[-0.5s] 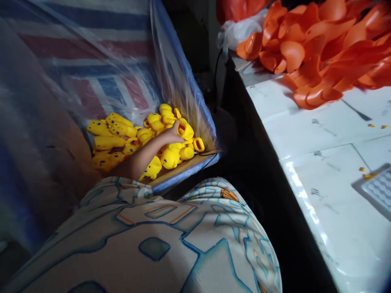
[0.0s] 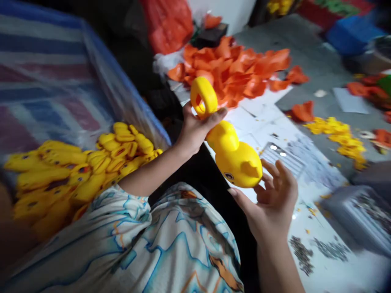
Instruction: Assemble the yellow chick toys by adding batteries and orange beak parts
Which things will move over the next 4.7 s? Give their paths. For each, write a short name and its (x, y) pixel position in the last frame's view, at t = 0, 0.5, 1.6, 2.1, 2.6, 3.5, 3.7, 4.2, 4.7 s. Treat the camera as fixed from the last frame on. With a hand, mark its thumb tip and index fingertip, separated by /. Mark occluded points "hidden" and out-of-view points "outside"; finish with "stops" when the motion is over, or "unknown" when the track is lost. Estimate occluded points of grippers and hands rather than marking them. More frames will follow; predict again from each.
yellow chick toy with loop handle: (225, 140) (319, 180) (311, 183) (297, 180) (298, 181) (300, 179) (298, 177) (301, 177) (302, 180)
left hand: (220, 105)/(204, 101) outside (359, 167)/(341, 184) (337, 162)/(328, 178) (345, 163)/(334, 164) (346, 163)/(333, 173) (345, 161)/(336, 171) (341, 160)/(334, 178) (342, 163)/(332, 180)
right hand: (235, 191)/(283, 161) outside (361, 194)/(340, 193) (371, 206)/(368, 201) (353, 200)/(346, 193) (356, 199)/(345, 195) (360, 199)/(347, 196) (378, 194)/(345, 193) (383, 193)/(388, 193)

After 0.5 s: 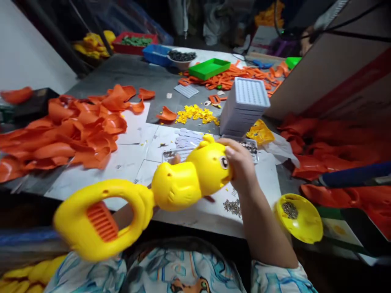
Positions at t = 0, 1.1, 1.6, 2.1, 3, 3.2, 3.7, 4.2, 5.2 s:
yellow chick toy with loop handle: (171, 186) (184, 178) (184, 178) (186, 178) (184, 177) (182, 177) (182, 176) (184, 177) (170, 159)
left hand: (177, 145)/(213, 159) (189, 150)/(203, 158) (187, 151)/(201, 156) (187, 150)/(197, 144) (187, 150)/(200, 151) (186, 149)/(200, 148) (185, 149)/(201, 155) (186, 151)/(202, 157) unknown
right hand: (229, 145)/(212, 145) (209, 159)/(210, 161) (230, 149)/(228, 147) (227, 150)/(223, 147) (227, 148)/(224, 149) (228, 147)/(225, 148) (208, 157)/(209, 161) (209, 155)/(218, 146) (208, 171)/(210, 143)

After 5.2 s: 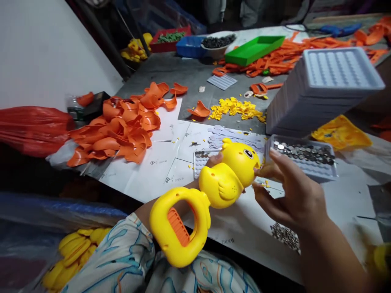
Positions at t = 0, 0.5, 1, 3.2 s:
yellow chick toy with loop handle: (205, 163) (197, 150) (173, 135) (196, 232)
right hand: (256, 184)/(272, 149) (199, 216)/(207, 196) (184, 178)/(180, 162) (210, 201)/(200, 194)

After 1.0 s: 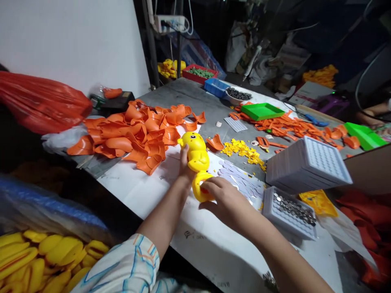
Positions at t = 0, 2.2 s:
yellow chick toy with loop handle: (198, 161) (214, 270)
left hand: (183, 142)/(199, 148) outside/(255, 249)
right hand: (199, 205)/(201, 189) (230, 239)/(213, 226)

